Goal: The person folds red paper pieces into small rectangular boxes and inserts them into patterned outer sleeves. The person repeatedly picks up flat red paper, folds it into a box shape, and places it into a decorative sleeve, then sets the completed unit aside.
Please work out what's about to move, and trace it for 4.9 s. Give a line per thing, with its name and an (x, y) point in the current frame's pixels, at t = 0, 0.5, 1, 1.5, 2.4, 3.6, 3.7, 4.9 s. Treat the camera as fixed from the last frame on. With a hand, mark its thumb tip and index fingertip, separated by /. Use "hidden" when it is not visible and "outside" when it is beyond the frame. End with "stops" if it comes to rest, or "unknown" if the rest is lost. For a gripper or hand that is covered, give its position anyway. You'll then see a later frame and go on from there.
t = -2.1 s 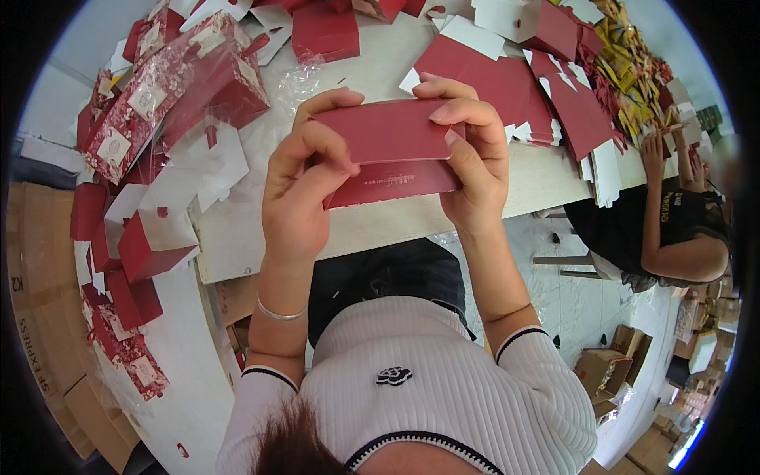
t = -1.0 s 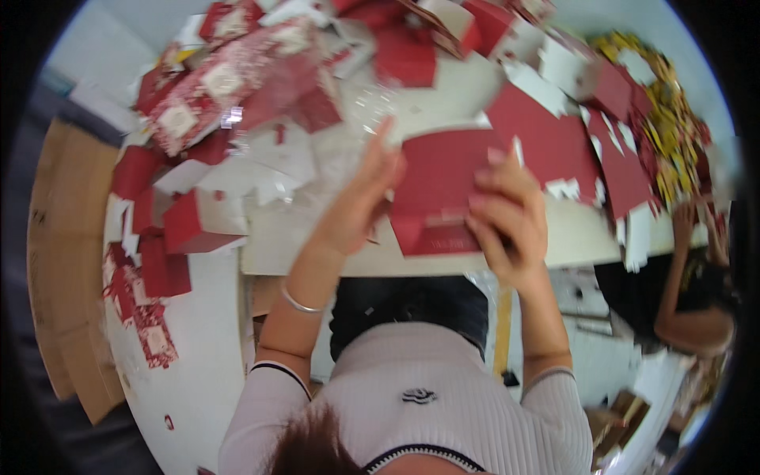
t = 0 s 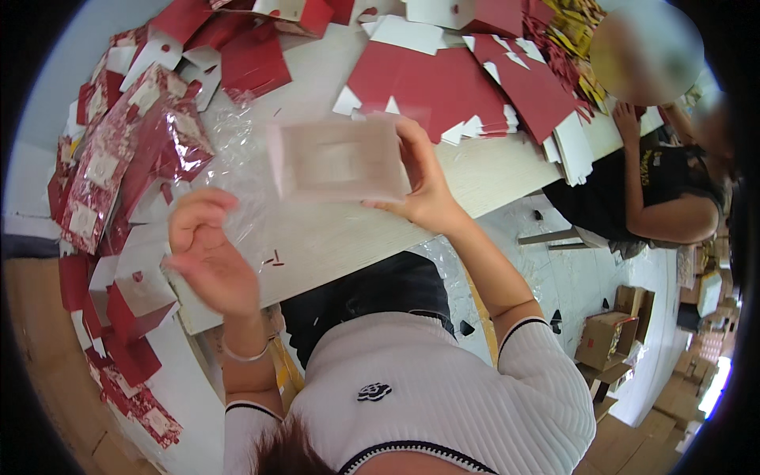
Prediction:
red floral gift box: (338, 160) (272, 178) (286, 165) (287, 192) (220, 231) (294, 232) (295, 231) (284, 243)
bunch of red paper handle strips: hidden hidden (571, 62) (571, 62) outside (290, 107) stops
red paper handle strip: hidden hidden hidden hidden hidden (302, 44) (302, 54) (311, 294)
left hand: (172, 271)/(188, 194) (291, 209)/(291, 183) (292, 208)/(289, 182) (277, 226)/(275, 203) (220, 327)/(198, 272) (288, 261)/(301, 252) (291, 261)/(305, 257) (300, 292)/(299, 275)
right hand: (363, 205)/(376, 119) (368, 187)/(327, 167) (332, 225)/(308, 197) (551, 78)/(572, 57) outside (339, 91)/(302, 37) (343, 95)/(307, 47) (333, 302)/(331, 292)

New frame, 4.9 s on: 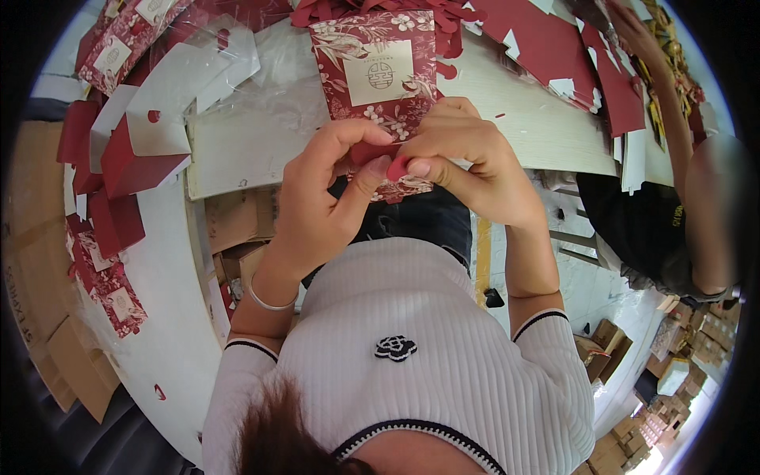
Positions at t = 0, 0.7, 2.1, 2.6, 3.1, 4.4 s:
red floral gift box: (380, 89) (380, 89) (390, 104) (389, 79) (376, 93) (434, 222)
red paper handle strip: (386, 160) (406, 152) (414, 112) (404, 111) (399, 115) (439, 110)
left hand: (374, 153)/(381, 132) (383, 159)/(389, 128) (355, 113)/(399, 107) (389, 128)/(389, 111) (390, 131)/(390, 119) (372, 163)/(380, 121)
right hand: (408, 179)/(410, 167) (401, 152)/(404, 124) (427, 118)/(421, 106) (411, 120)/(407, 111) (410, 123)/(404, 115) (430, 107)/(409, 78)

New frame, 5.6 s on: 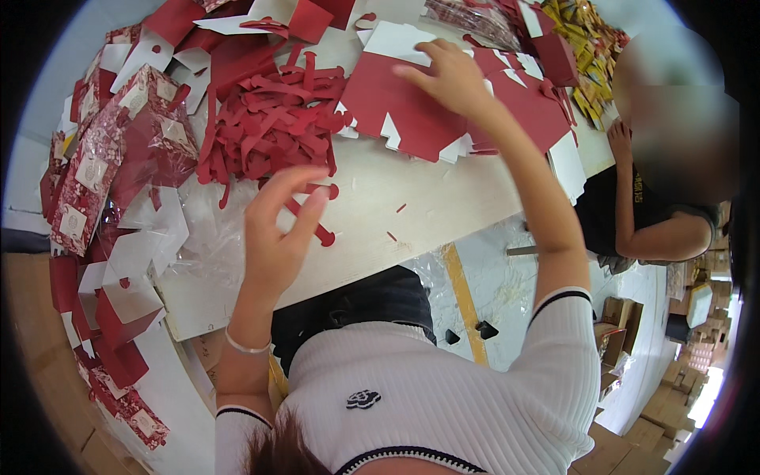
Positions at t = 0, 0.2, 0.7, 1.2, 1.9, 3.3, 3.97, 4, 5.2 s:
red floral gift box: (401, 101) (411, 99) (385, 106) (231, 286) (204, 376) (234, 358) (228, 252) (227, 257) (241, 270)
left hand: (323, 191)/(321, 167) (384, 147)/(366, 100) (423, 100)/(340, 28) (209, 245)/(241, 202) (218, 245)/(142, 195) (258, 270)/(192, 221) (195, 250)/(192, 161) (212, 255)/(190, 161) (247, 281)/(258, 258)
right hand: (408, 62)/(429, 44) (395, 53)/(423, 54) outside (363, 211)/(299, 154) (311, 303)/(328, 131) (328, 281)/(321, 236) (306, 307)/(284, 287) (315, 323)/(290, 286) (288, 290)/(262, 271)

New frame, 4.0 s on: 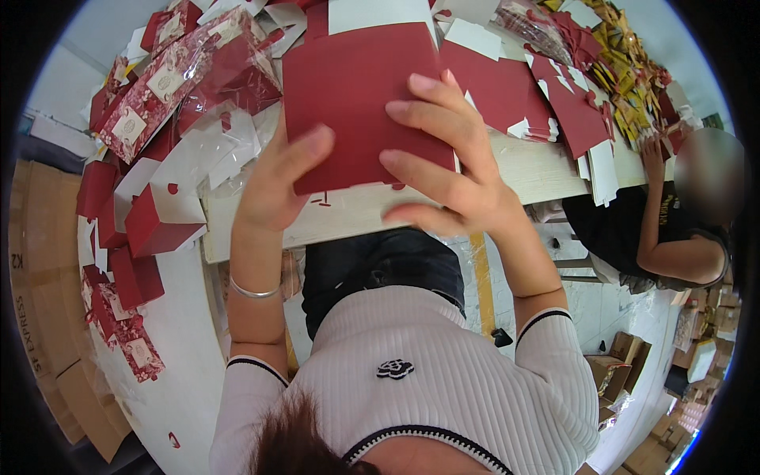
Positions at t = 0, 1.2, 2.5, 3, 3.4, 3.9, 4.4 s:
red floral gift box: (366, 107) (313, 189) (340, 198) (323, 196) stops
red paper handle strip: hidden hidden (405, 127) (352, 194) (337, 174) (347, 189) (371, 189)
left hand: (325, 128)/(303, 70) (314, 201)/(326, 185) (313, 204)/(334, 212) (292, 191)/(311, 162) (320, 179)/(305, 142) (337, 196)/(330, 180) (302, 214)/(298, 210)
right hand: (408, 203)/(406, 149) (350, 219)/(332, 192) (443, 124)/(420, 122) (384, 169)/(369, 188) (353, 192)/(348, 189) (352, 197)/(354, 183) (377, 202)/(365, 194)

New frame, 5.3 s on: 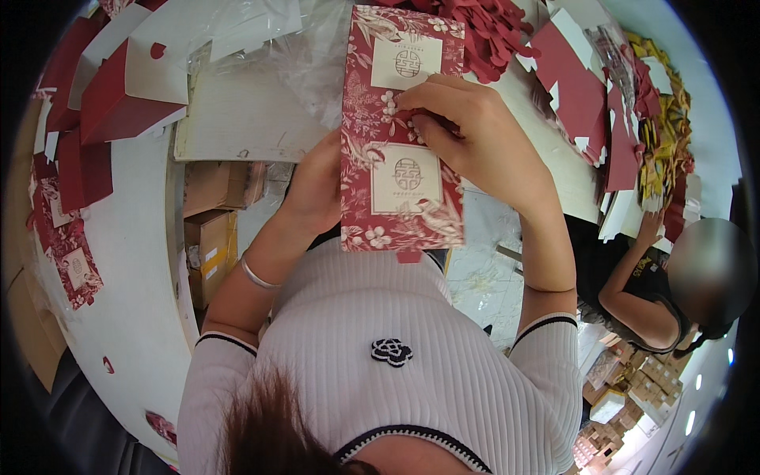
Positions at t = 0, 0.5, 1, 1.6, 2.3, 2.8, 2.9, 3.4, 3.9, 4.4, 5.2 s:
red floral gift box: (401, 131) (403, 126) (411, 127) (426, 127) (573, 110) (671, 137) stops
red floral gift box: (570, 83) (570, 83) (570, 83) (570, 83) (570, 83) (570, 83) (570, 83) (594, 72) (470, 93) (476, 105) (454, 116)
red paper handle strip: (416, 116) (429, 112) (444, 90) (439, 89) (546, 73) hidden hidden hidden hidden hidden hidden
left hand: (362, 140)/(387, 116) (387, 132)/(400, 133) (394, 126)/(403, 125) (377, 160)/(375, 145) (505, 16)/(500, 4) (435, 79)/(439, 65) (423, 84)/(426, 73) (497, 67)/(498, 69) (435, 87)/(444, 67) (444, 84)/(431, 15) (417, 21)/(417, 25)
right hand: (428, 120)/(415, 109) (417, 112)/(410, 106) (423, 105)/(407, 82) (432, 90)/(416, 67) (533, 202)/(588, 104) (645, 120)/(649, 123) (586, 93)/(609, 78) (591, 112)/(594, 104) (515, 155)/(533, 119) (493, 75)/(524, 86) (528, 156)/(529, 117)

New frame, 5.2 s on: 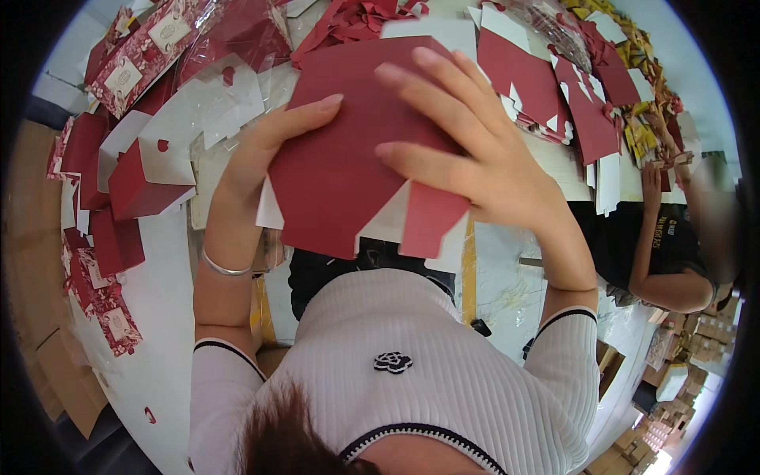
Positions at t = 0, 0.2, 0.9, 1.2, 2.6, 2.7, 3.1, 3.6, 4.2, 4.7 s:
red floral gift box: (362, 148) (434, 78) (443, 72) (412, 107) (389, 86) (392, 84) (353, 116) (344, 82) (299, 143) (302, 154)
left hand: (316, 90)/(336, 85) (267, 125)/outside (341, 89)/outside (353, 109)/(345, 42) (350, 103)/(339, 53) (308, 96)/(288, 24) (293, 103)/(283, 37) (245, 207)/(256, 130) (294, 172)/(300, 142) (297, 169)/(303, 157)
right hand: (444, 156)/(397, 126) (442, 130)/(490, 10) (492, 100)/(535, 16) (499, 134)/(482, 59) (433, 100)/(418, 55) (448, 108)/(426, 69) (414, 200)/(397, 118) (369, 159)/(404, 55) (360, 194)/(318, 153) (381, 125)/(384, 96)

